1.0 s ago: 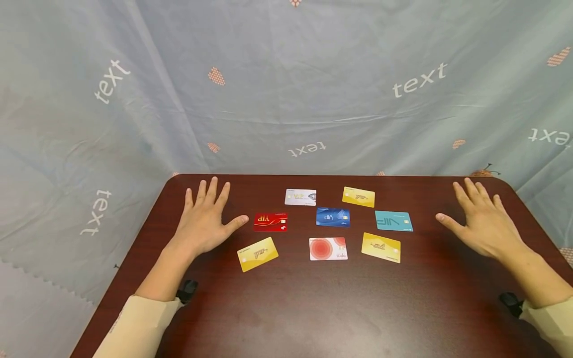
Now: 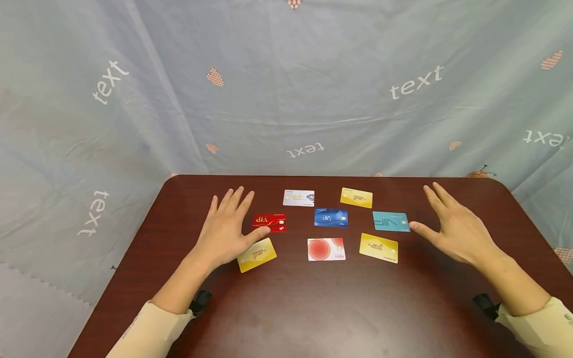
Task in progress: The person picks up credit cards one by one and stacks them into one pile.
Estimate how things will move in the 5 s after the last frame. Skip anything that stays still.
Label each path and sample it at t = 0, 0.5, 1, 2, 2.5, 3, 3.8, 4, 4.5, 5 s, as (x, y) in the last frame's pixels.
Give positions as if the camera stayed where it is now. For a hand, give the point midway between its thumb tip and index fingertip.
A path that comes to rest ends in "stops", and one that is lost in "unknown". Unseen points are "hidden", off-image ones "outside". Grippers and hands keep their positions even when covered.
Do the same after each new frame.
left hand: (249, 210) (262, 221) (272, 230) (288, 237) (294, 246) (298, 250) stops
right hand: (405, 205) (388, 213) (367, 222) (338, 240) (331, 243) (328, 247) stops

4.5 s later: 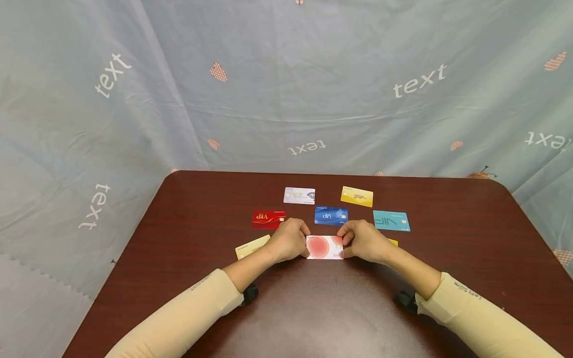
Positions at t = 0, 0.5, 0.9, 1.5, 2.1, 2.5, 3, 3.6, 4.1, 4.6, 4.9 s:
white card with red circle: (324, 248) (326, 250) (327, 258) (328, 274) (329, 292) (328, 299) stops
left hand: (297, 245) (299, 247) (300, 253) (302, 268) (301, 284) (300, 293) (297, 292) (298, 292) (300, 289) (311, 256) (324, 245)
right hand: (326, 246) (326, 245) (328, 252) (329, 266) (330, 285) (331, 293) (331, 292) (331, 291) (331, 289) (344, 268) (356, 254)

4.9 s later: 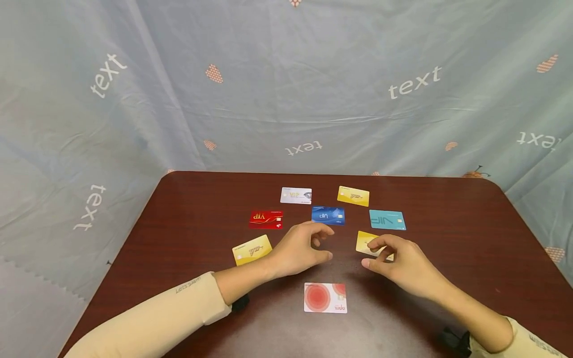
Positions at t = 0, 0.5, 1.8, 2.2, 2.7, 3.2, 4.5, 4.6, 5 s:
left hand: (320, 244) (331, 231) (341, 228) (346, 235) (349, 240) stops
right hand: (352, 254) (367, 243) (379, 244) (378, 246) (376, 249) (377, 250) (377, 248) (377, 247) (376, 243)

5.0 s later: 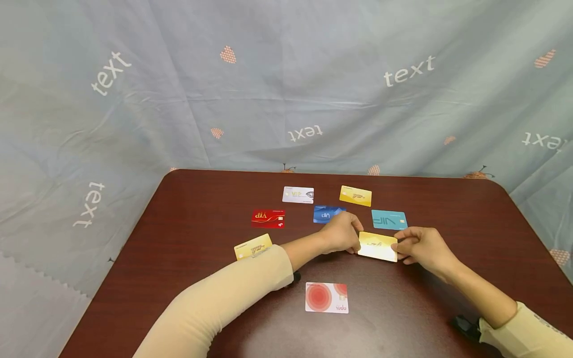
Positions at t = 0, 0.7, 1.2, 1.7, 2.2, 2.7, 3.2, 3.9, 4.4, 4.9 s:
yellow VIP card: (378, 247) (373, 248) (367, 250) (359, 254) (350, 262) (342, 274) (334, 282) (327, 293) stops
left hand: (348, 241) (344, 242) (339, 243) (329, 248) (320, 257) (312, 266) (306, 273) (300, 285) (299, 288) (297, 291)
right hand: (378, 243) (374, 244) (368, 246) (360, 246) (350, 253) (341, 264) (334, 274) (327, 287) (327, 291) (327, 293)

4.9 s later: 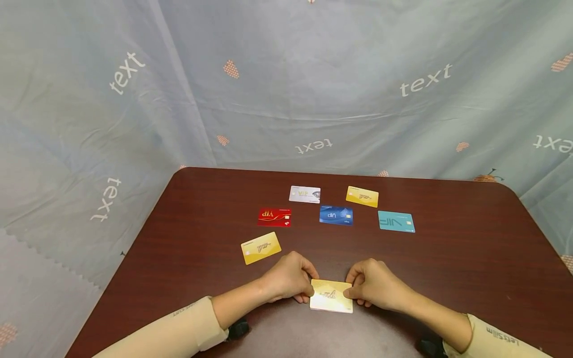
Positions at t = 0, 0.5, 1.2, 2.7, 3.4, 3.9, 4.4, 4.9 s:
left hand: (304, 289) (304, 289) (305, 284) (243, 242) (230, 240) (232, 250) (236, 252) (237, 253)
right hand: (333, 291) (333, 291) (332, 286) (294, 240) (270, 236) (264, 239) stops

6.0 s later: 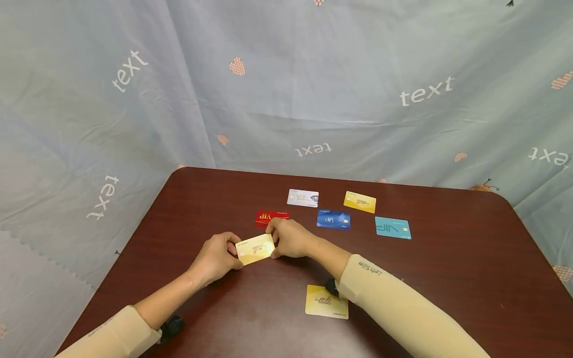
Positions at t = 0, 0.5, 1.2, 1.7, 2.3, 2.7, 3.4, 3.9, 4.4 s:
yellow VIP card: (255, 249) (255, 249) (265, 250) (273, 255) (286, 260) (295, 266) (309, 276) (320, 285) (326, 291)
left hand: (231, 257) (228, 247) (239, 245) (247, 248) (259, 253) (269, 257) (283, 266) (292, 274) (299, 280)
right hand: (258, 245) (258, 243) (265, 242) (275, 247) (287, 253) (297, 260) (310, 270) (321, 277) (327, 284)

